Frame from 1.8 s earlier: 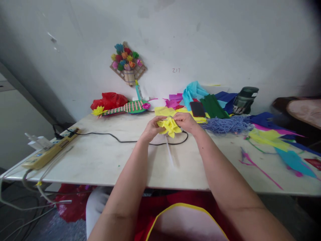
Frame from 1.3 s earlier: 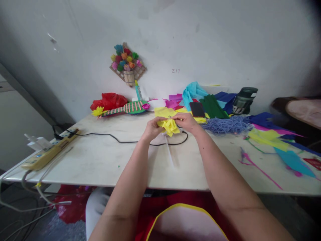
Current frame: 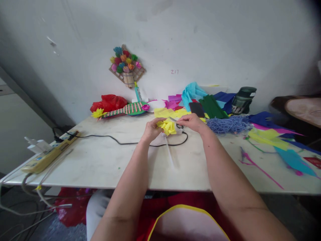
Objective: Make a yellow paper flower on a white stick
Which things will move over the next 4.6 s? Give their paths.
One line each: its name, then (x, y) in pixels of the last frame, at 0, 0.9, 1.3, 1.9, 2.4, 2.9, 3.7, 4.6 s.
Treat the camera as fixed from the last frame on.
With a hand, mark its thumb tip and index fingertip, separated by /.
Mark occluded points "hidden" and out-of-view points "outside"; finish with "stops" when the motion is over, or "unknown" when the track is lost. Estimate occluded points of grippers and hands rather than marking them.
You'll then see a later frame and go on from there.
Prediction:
yellow paper flower: (167, 127) (159, 122) (156, 120) (156, 120) (155, 121) stops
white hot glue gun: (172, 133) (172, 133) (169, 132) (176, 118) (172, 117) (170, 118) stops
left hand: (163, 129)/(166, 120) (158, 125)/(157, 116) (154, 123)/(152, 115) (153, 123)/(151, 115) (152, 124)/(152, 115) stops
right hand: (177, 123)/(177, 124) (187, 127)/(185, 128) (175, 132)/(169, 126) (176, 122)/(178, 121) (171, 123)/(172, 121) (169, 125)/(170, 121) (168, 125)/(168, 121) (171, 125)/(173, 123)

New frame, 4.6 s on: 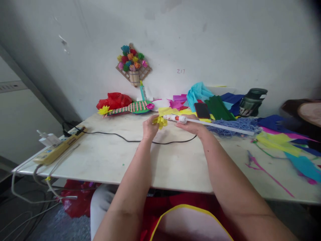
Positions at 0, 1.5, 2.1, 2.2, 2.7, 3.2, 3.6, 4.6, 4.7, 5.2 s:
yellow paper flower: (160, 121) (167, 123) (167, 124) (167, 125) (168, 125) (169, 125) (170, 125) (170, 128) stops
white hot glue gun: (176, 119) (173, 133) (179, 133) stops
thin wooden stick: hidden hidden (190, 124) (190, 124) (183, 118) (181, 119) stops
left hand: (156, 124)/(159, 116) (163, 125)/(162, 116) (164, 127)/(164, 118) (163, 127)/(164, 118) (165, 127)/(165, 118) (166, 128)/(167, 119) (166, 128)/(167, 119) (167, 130)/(169, 121) stops
right hand: (176, 125)/(178, 123) (173, 132)/(172, 130) (194, 129)/(191, 127) (193, 128)/(190, 126) (186, 119)/(185, 120) (183, 120)/(182, 120) (183, 121)/(182, 121) (181, 122)/(180, 122) stops

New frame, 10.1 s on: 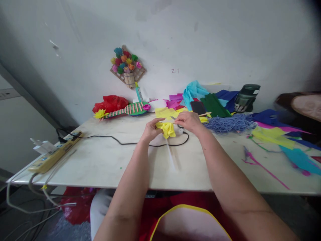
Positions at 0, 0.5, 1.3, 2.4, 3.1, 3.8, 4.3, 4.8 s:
thin wooden stick: (176, 120) (175, 121) (176, 120) (176, 120) (176, 120) (177, 120) (179, 119) (183, 118)
right hand: (175, 122)/(175, 122) (175, 121)/(175, 123) (175, 121)/(175, 122) (175, 121)/(176, 122) (177, 121)/(177, 122) (179, 122)/(180, 122) (181, 121)/(181, 122) (184, 121)/(185, 122)

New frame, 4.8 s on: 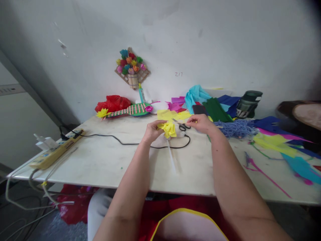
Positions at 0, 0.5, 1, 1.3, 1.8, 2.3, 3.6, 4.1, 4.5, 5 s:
yellow paper flower: (169, 129) (167, 127) (167, 129) (168, 130) (170, 133) (175, 138) (162, 131) (155, 131) (157, 134) (157, 134)
thin wooden stick: (185, 121) (184, 119) (185, 113) (185, 113) (181, 117) (175, 119) (179, 114) (174, 118) (171, 124) (166, 124)
left hand: (165, 130)/(166, 122) (164, 131)/(163, 117) (164, 131)/(163, 118) (165, 132)/(164, 118) (167, 132)/(166, 120) (168, 137)/(170, 121) (160, 128)/(158, 129) (153, 129)/(151, 129) (149, 125)/(149, 124) (157, 120)/(159, 124)
right hand: (186, 124)/(187, 125) (183, 123)/(185, 125) (185, 115)/(188, 120) (185, 113)/(186, 118) (179, 118)/(178, 122) (171, 126)/(177, 128) (176, 115)/(177, 122) (175, 119)/(177, 125) (170, 125)/(172, 129) (169, 126)/(170, 128)

